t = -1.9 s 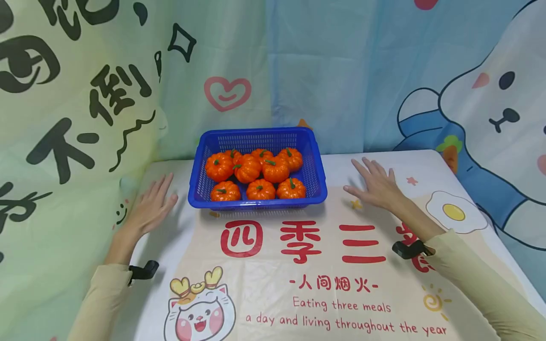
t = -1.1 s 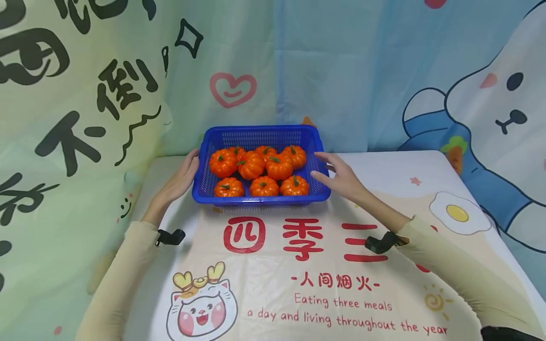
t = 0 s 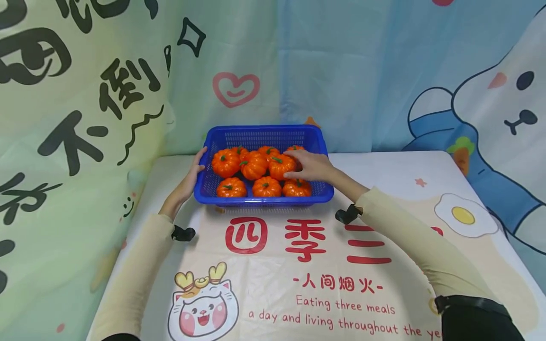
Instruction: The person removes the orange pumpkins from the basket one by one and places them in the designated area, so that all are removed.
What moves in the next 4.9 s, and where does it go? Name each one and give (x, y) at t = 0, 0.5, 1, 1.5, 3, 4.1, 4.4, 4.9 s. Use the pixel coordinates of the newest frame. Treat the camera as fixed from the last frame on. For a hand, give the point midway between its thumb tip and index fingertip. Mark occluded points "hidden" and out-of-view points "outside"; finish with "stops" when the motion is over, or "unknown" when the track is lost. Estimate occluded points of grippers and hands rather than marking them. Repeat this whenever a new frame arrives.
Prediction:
small orange pumpkin: (282, 167) (282, 166) (283, 164) (283, 164) (312, 176) (348, 153) (346, 155) (344, 159)
right hand: (290, 165) (290, 164) (291, 164) (291, 162) (322, 174) (357, 153) (354, 154) (352, 158)

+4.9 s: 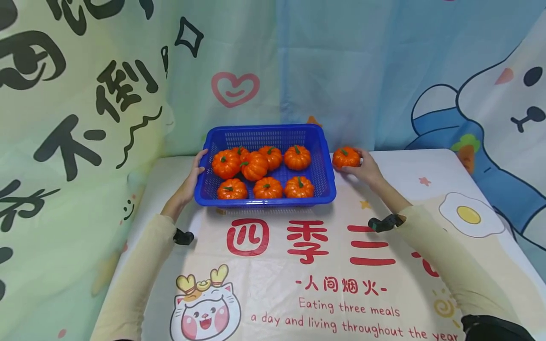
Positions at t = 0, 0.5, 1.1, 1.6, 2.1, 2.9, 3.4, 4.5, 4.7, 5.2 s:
right hand: (354, 157) (356, 161) (356, 160) (356, 160) (359, 154) (333, 158) (306, 164) (264, 161) stops

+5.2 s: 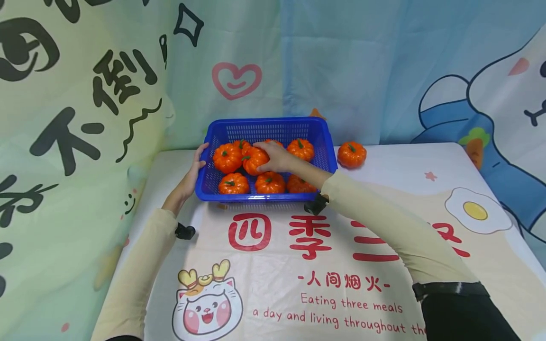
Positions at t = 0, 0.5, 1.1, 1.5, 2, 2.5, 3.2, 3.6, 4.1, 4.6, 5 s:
small orange pumpkin: (255, 160) (256, 160) (260, 159) (269, 158) (283, 166) (284, 176) (291, 182) (297, 182) (313, 173) (342, 154) (353, 151)
right hand: (262, 158) (263, 158) (267, 157) (277, 154) (295, 162) (296, 171) (305, 178) (310, 178) (327, 167) (356, 153) (367, 149)

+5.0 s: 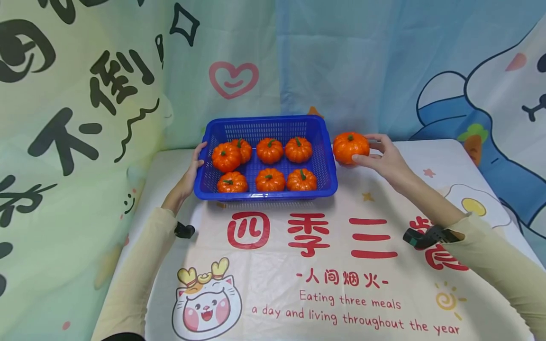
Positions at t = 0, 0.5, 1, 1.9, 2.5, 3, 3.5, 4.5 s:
small orange pumpkin: (351, 149) (374, 139) (385, 143) (385, 152) stops
right hand: (364, 147) (385, 137) (397, 141) (397, 151) (397, 152) (397, 152) (399, 145) (333, 171)

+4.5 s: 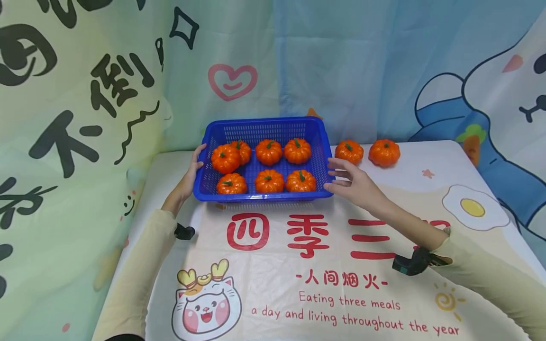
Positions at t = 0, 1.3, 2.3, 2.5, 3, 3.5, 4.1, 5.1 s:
small orange pumpkin: (225, 159) (225, 159) (226, 159) (226, 159) (225, 159) (226, 159) (234, 160) (263, 201)
right hand: (332, 171) (258, 162) (238, 153) (237, 153) (235, 153) (235, 153) (245, 154) (279, 192)

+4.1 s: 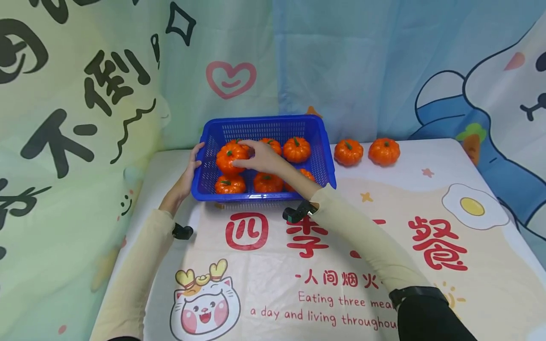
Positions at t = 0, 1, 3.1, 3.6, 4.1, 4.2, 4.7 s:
small orange pumpkin: (232, 159) (261, 201) (420, 155) stops
right hand: (244, 153) (278, 192) (432, 153) stops

